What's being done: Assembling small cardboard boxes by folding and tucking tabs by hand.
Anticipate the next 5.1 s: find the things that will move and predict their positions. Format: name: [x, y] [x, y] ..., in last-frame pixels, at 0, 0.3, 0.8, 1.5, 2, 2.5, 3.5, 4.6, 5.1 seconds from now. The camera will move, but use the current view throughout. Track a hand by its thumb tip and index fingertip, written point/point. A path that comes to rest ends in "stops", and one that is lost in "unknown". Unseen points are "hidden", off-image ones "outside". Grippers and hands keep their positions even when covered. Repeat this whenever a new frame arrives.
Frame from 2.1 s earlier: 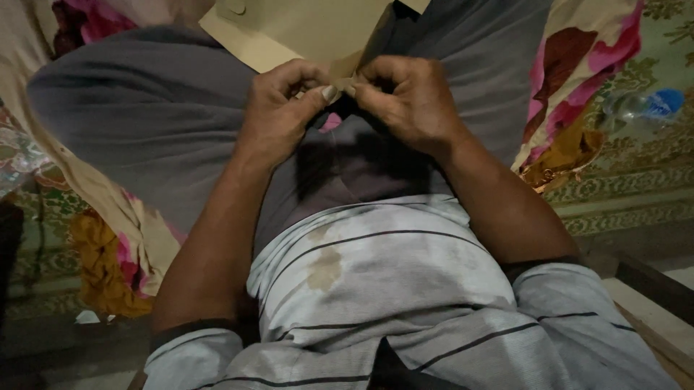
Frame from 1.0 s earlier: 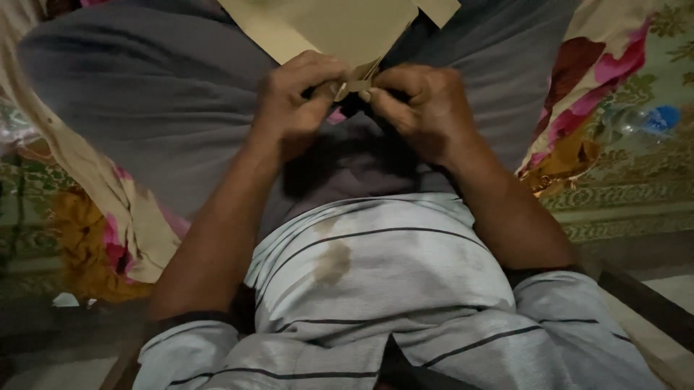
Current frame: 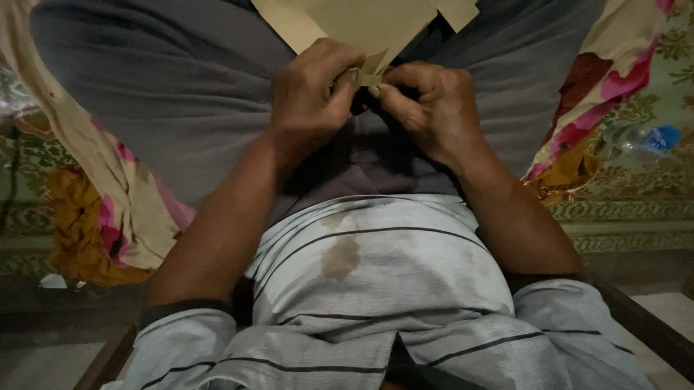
brown cardboard box blank: [358, 22] [360, 23] [358, 22] [358, 18] [353, 22] [362, 25] [374, 21] outside outside
left hand: [345, 82]/[361, 60] [347, 97]/[348, 79] [344, 81]/[354, 80] [358, 66]/[368, 64] [360, 82]/[364, 73] [345, 80]/[352, 41] [355, 83]/[361, 37] [363, 86]/[385, 44] [373, 63]/[394, 38]
right hand: [380, 92]/[384, 86] [380, 91]/[385, 85] [382, 88]/[384, 83] [388, 73]/[384, 73] [387, 75]/[389, 75] [385, 81]/[386, 78] [395, 73]/[394, 69] [402, 88]/[383, 72] [407, 88]/[389, 69]

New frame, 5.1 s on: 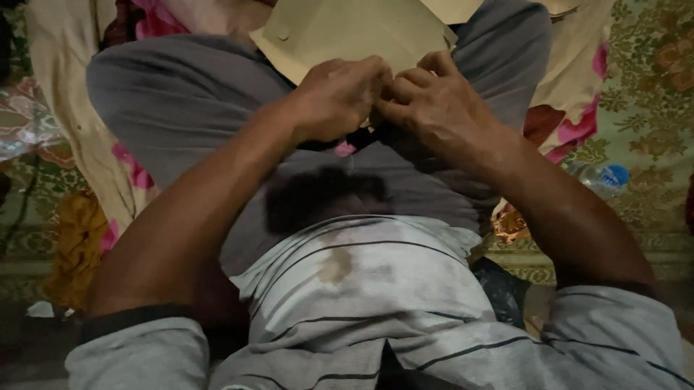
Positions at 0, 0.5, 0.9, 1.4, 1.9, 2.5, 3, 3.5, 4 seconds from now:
brown cardboard box blank: [352, 30] [347, 35] [378, 32] [395, 58] [394, 58] [395, 60] [383, 70] stops
left hand: [364, 100]/[381, 80] [358, 105]/[372, 72] [414, 102]/[418, 64] [428, 120]/[436, 88] [433, 121]/[442, 88] [424, 118]/[443, 95] [292, 69]/[274, 47] [279, 59]/[300, 61] [312, 84]/[324, 96]
right hand: [394, 121]/[377, 105] [403, 120]/[408, 98] [419, 130]/[445, 96] [449, 124]/[467, 112] [463, 120]/[466, 121] [466, 110]/[470, 125] [460, 113]/[470, 127] [469, 113]/[471, 138] [455, 98]/[482, 82]

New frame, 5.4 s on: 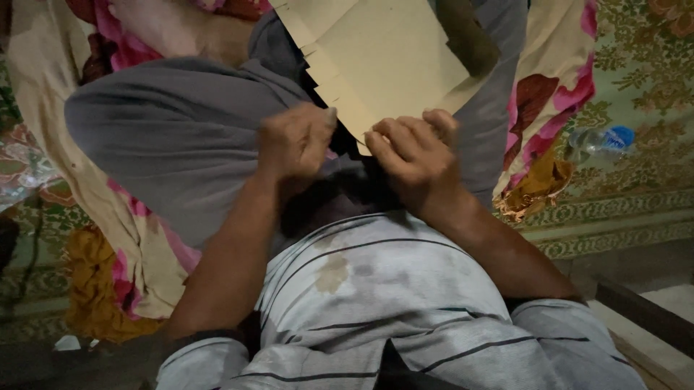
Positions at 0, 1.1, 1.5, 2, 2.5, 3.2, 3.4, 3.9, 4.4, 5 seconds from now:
brown cardboard box blank: [385, 54] [368, 42] [371, 41] [351, 42] [339, 42] [348, 45] [351, 44] [340, 46] [345, 48] [335, 46]
left hand: [333, 116]/[325, 142] [392, 116]/[402, 111] [404, 114]/[413, 115] [373, 114]/[392, 106] [375, 112]/[386, 112] [371, 118]/[380, 108] [372, 121]/[380, 112] [383, 120]/[388, 118] [383, 119]/[387, 120] [370, 104]/[371, 100]
right hand: [369, 137]/[367, 139] [433, 133]/[455, 103] [441, 127]/[446, 112] [419, 128]/[416, 119] [413, 123]/[414, 114] [440, 122]/[446, 117] [442, 120]/[446, 115] [409, 130]/[418, 120] [419, 123]/[430, 119] [413, 118]/[414, 109]

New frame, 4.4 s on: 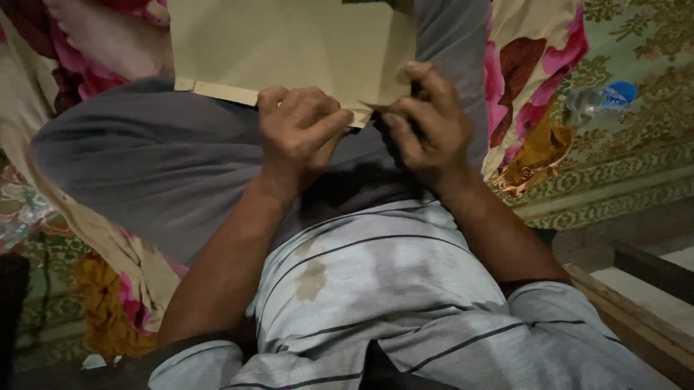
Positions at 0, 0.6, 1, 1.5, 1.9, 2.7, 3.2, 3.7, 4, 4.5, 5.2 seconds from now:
brown cardboard box blank: [295, 49] [283, 49] [280, 47] [283, 12] [63, 62] [353, 110] [352, 106] [356, 106] [357, 109] [359, 109] [363, 109]
left hand: [346, 116]/[350, 116] [331, 102]/[330, 98] [334, 100]/[345, 102] [268, 89]/[260, 74] [57, 154]/[96, 118] [421, 117]/[419, 115] [415, 130]/[403, 109] [417, 129]/[415, 108] [431, 134]/[421, 112] [404, 114]/[408, 100] [407, 106]/[413, 94]
right hand: [386, 114]/[396, 109] [377, 110]/[376, 102] [372, 106]/[371, 94] [386, 107]/[389, 82] [378, 115]/[380, 101] [456, 116]/[462, 94] [430, 126]/[443, 109] [427, 131]/[446, 114] [437, 123]/[447, 125] [449, 124]/[447, 126] [452, 122]/[448, 118]

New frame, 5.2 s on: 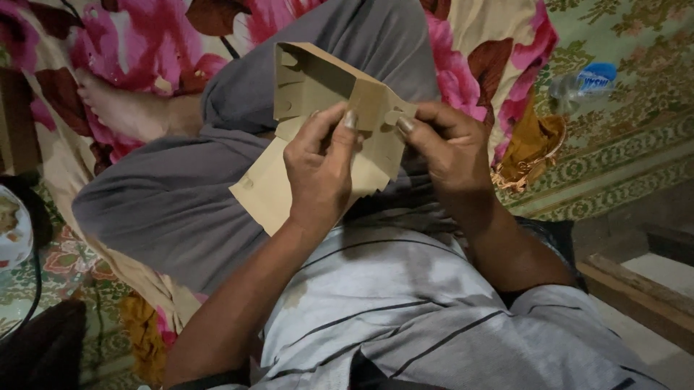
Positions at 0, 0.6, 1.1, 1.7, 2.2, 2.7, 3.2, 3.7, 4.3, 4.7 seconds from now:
brown cardboard box blank: [314, 130] [313, 129] [311, 129] [310, 127] [306, 126] [307, 126] [303, 126] [300, 129] stops
left hand: [350, 118]/[357, 106] [351, 131]/[349, 119] [360, 138]/[359, 127] [359, 140]/[354, 132] [360, 139]/[357, 133] [362, 138]/[361, 132] [353, 128]/[364, 130] [359, 130]/[365, 127] [353, 124]/[363, 120] [367, 129]/[375, 121]
right hand: [399, 123]/[397, 120] [390, 128]/[391, 123] [381, 131]/[384, 130] [385, 125]/[390, 130] [383, 123]/[386, 122] [389, 134]/[384, 132] [378, 132]/[382, 133] [379, 131]/[384, 136] [410, 118]/[402, 102] [388, 120]/[380, 107]

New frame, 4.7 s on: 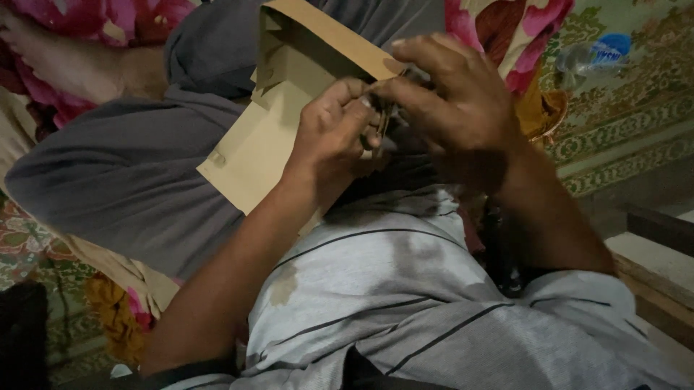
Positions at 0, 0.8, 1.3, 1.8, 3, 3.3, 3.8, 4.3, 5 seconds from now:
brown cardboard box blank: [293, 106] [298, 139] [291, 95] [290, 79] [305, 62] [303, 73] [298, 78] [307, 73] [333, 51]
left hand: [370, 106]/[379, 97] [372, 117]/[380, 117] [128, 143]/[128, 137] [213, 139]/[215, 130] [229, 140]/[230, 137] [225, 141]/[229, 138] [229, 141]/[230, 139] [236, 147]/[233, 141] [254, 149]/[252, 150]
right hand: [396, 97]/[389, 81] [419, 102]/[408, 87] [411, 78]/[402, 69] [390, 92]/[391, 75] [386, 106]/[387, 105] [378, 143]/[377, 139] [355, 167]/[355, 124] [387, 24]/[388, 1] [420, 78]/[411, 61]

